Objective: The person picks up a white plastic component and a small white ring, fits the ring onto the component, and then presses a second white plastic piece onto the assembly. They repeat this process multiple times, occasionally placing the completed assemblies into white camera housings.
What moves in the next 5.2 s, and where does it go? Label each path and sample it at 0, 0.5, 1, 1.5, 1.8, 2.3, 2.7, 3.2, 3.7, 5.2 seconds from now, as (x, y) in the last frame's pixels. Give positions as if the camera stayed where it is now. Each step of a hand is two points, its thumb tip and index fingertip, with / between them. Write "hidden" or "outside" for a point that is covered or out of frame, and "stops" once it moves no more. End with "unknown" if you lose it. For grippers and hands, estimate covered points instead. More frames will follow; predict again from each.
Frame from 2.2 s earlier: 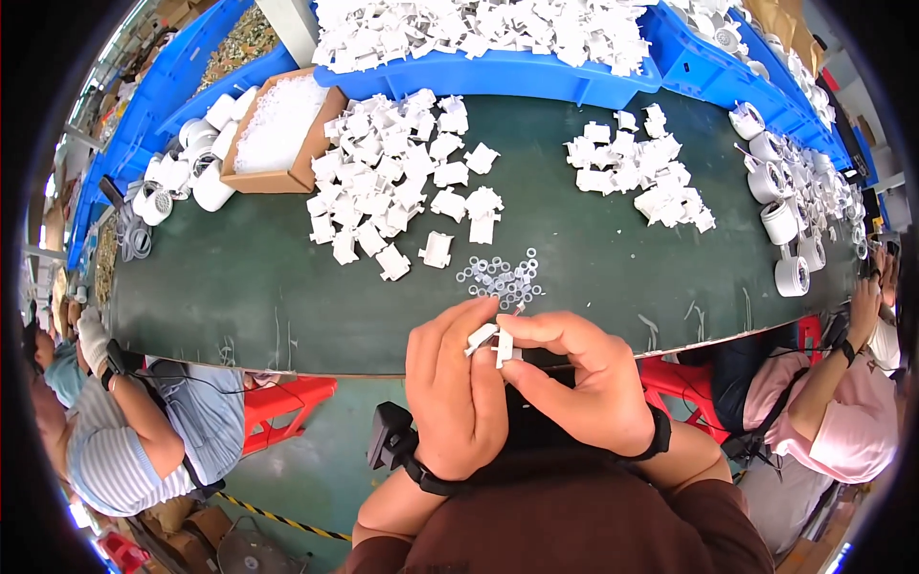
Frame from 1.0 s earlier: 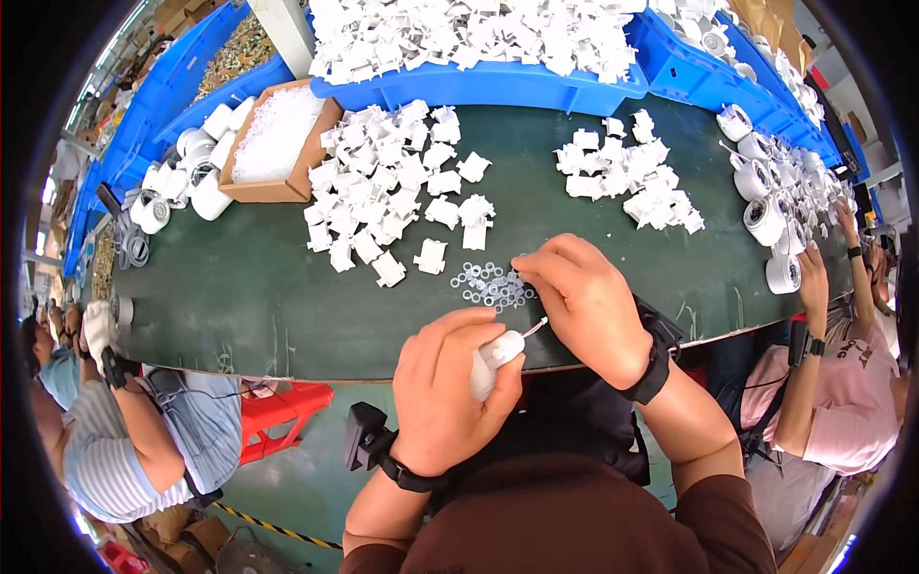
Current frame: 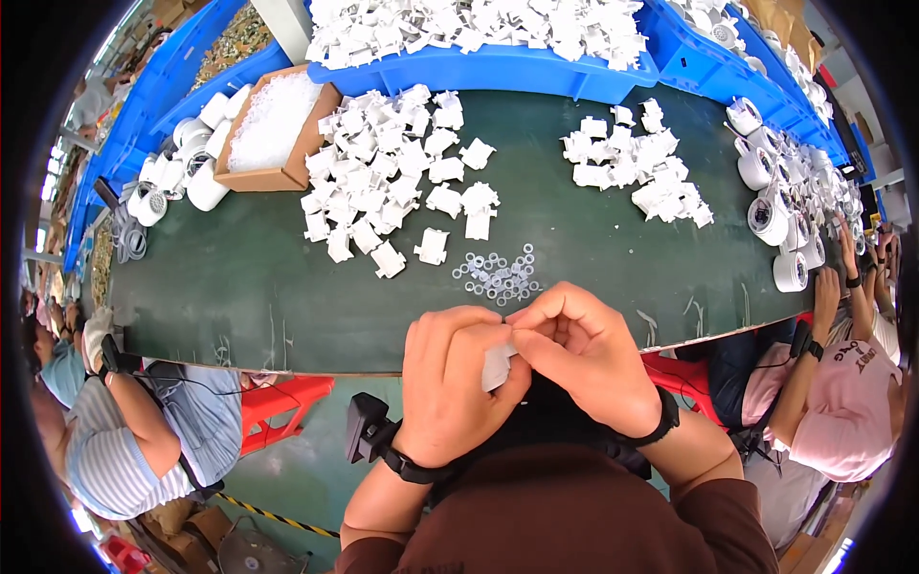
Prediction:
white round housing with wire: (495, 367) (483, 377) (203, 237) hidden hidden hidden hidden hidden hidden hidden
white round housing with wire: (768, 220) (768, 220) (768, 220) (737, 225) (744, 226) (666, 295) (489, 362) (487, 369) (487, 381) (482, 377)
pile of white plastic pieces: (636, 162) (636, 162) (636, 162) (636, 162) (636, 162) (636, 162) (636, 162) (636, 162) (636, 162) (577, 199)
left hand: (509, 353)/(505, 329) (495, 365)/(493, 349) (307, 317)/(243, 280) (326, 307)/(267, 271) (332, 312)/(272, 275) (456, 376)/(455, 331) (499, 368)/(490, 320) (486, 359)/(491, 334) (492, 362)/(490, 349) (478, 359)/(481, 349)
right hand: (521, 345)/(509, 327) (514, 344)/(505, 336) (766, 211)/(796, 197) (739, 186)/(745, 169) (725, 226)/(745, 194) (650, 334)/(675, 246) (542, 384)/(525, 323) (523, 358)/(523, 349) (539, 357)/(535, 332) (646, 207)/(638, 170)

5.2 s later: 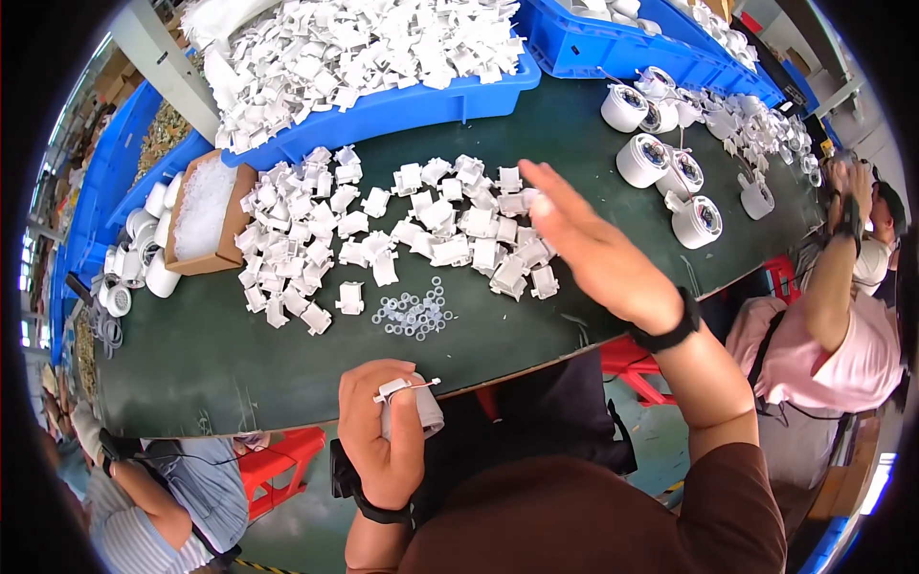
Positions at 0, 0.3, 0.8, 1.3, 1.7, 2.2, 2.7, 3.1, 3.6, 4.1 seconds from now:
white round housing with wire: (412, 410) (411, 418) (430, 456) (388, 455) (344, 422) (338, 409) (349, 419) (378, 412) stops
small white plastic cover piece: (544, 283) (541, 283) (531, 330) (453, 386) (439, 399) (419, 386) (407, 391) (431, 381) (443, 381) (444, 386)
small translucent white ring: hidden hidden hidden hidden hidden hidden hidden (449, 317) (452, 373) hidden
left hand: (407, 394)/(409, 385) (413, 402)/(420, 393) (464, 421)/(486, 421) (445, 427)/(451, 414) (397, 393)/(397, 374) (402, 406)/(399, 356) (424, 400)/(406, 366) (436, 391)/(425, 363) (449, 388)/(435, 366) (450, 392)/(439, 367)
right hand: (542, 212)/(535, 175) (538, 302)/(546, 269) (539, 350)/(521, 298) (473, 405)/(447, 378) (450, 415)/(420, 373) (430, 407)/(409, 366) (435, 402)/(415, 364) (471, 318)/(464, 308) (472, 376)/(463, 366) (459, 385)/(447, 370)

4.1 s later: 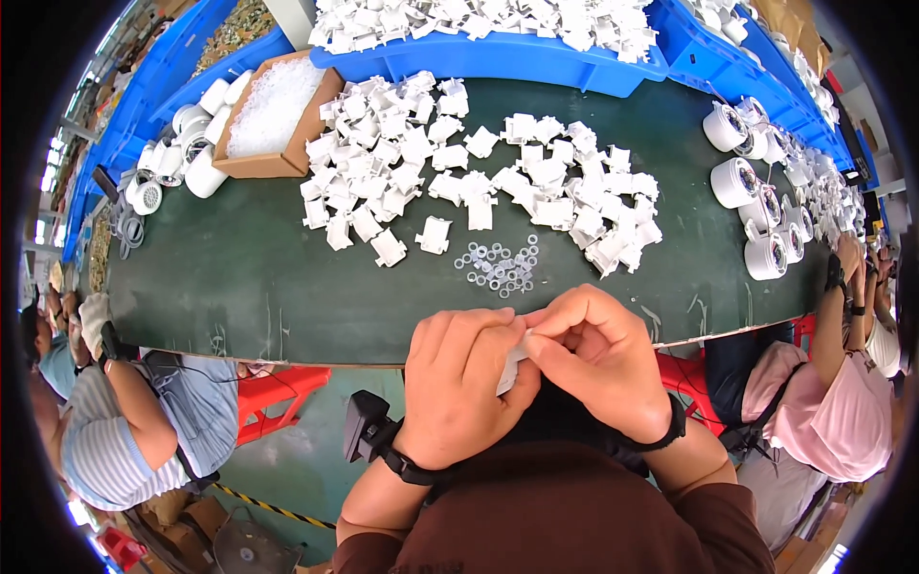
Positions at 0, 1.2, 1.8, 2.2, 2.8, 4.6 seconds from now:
white round housing with wire: (508, 367) (161, 220) stops
white round housing with wire: (734, 182) (734, 183) (507, 352) (503, 368) (508, 371) (488, 367)
left hand: (517, 358)/(521, 329) (369, 328)/(331, 266) (526, 373)/(507, 304) (510, 360)/(514, 325) (510, 352)/(510, 333) (487, 342)/(492, 320)
right hand: (534, 352)/(529, 334) (718, 192)/(752, 164) (553, 385)/(551, 313) (545, 366)/(537, 353) (538, 362)/(537, 337) (536, 382)/(525, 325)

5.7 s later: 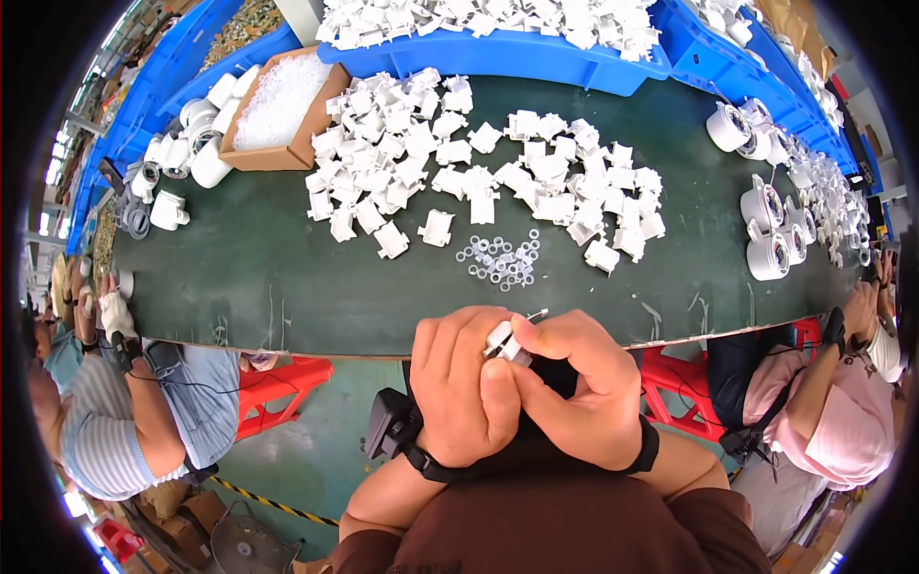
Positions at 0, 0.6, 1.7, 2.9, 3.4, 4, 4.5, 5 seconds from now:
white round housing with wire: (503, 356) (480, 360) (497, 351) (490, 361) (267, 227) (204, 204) stops
white round housing with wire: (767, 255) (767, 255) (767, 255) (767, 255) (767, 255) (731, 263) (547, 329) (500, 352)
small white plastic cover piece: (508, 346) (481, 335) (516, 331) (511, 339) hidden hidden hidden hidden
small translucent white ring: hidden hidden (540, 243) (518, 334) hidden hidden hidden hidden
left hand: (502, 361)/(504, 316) (496, 348)/(496, 312) (508, 344)/(519, 311) (508, 346)/(505, 335) (337, 300)/(288, 243) (404, 334)/(385, 287) (555, 371)/(535, 287) (512, 352)/(507, 305)
right hand: (510, 373)/(520, 335) (509, 356)/(516, 317) (565, 255)/(552, 244) (531, 334)/(517, 318) (637, 280)/(643, 261) (716, 267)/(755, 221) (547, 377)/(576, 289) (536, 347)/(533, 322)

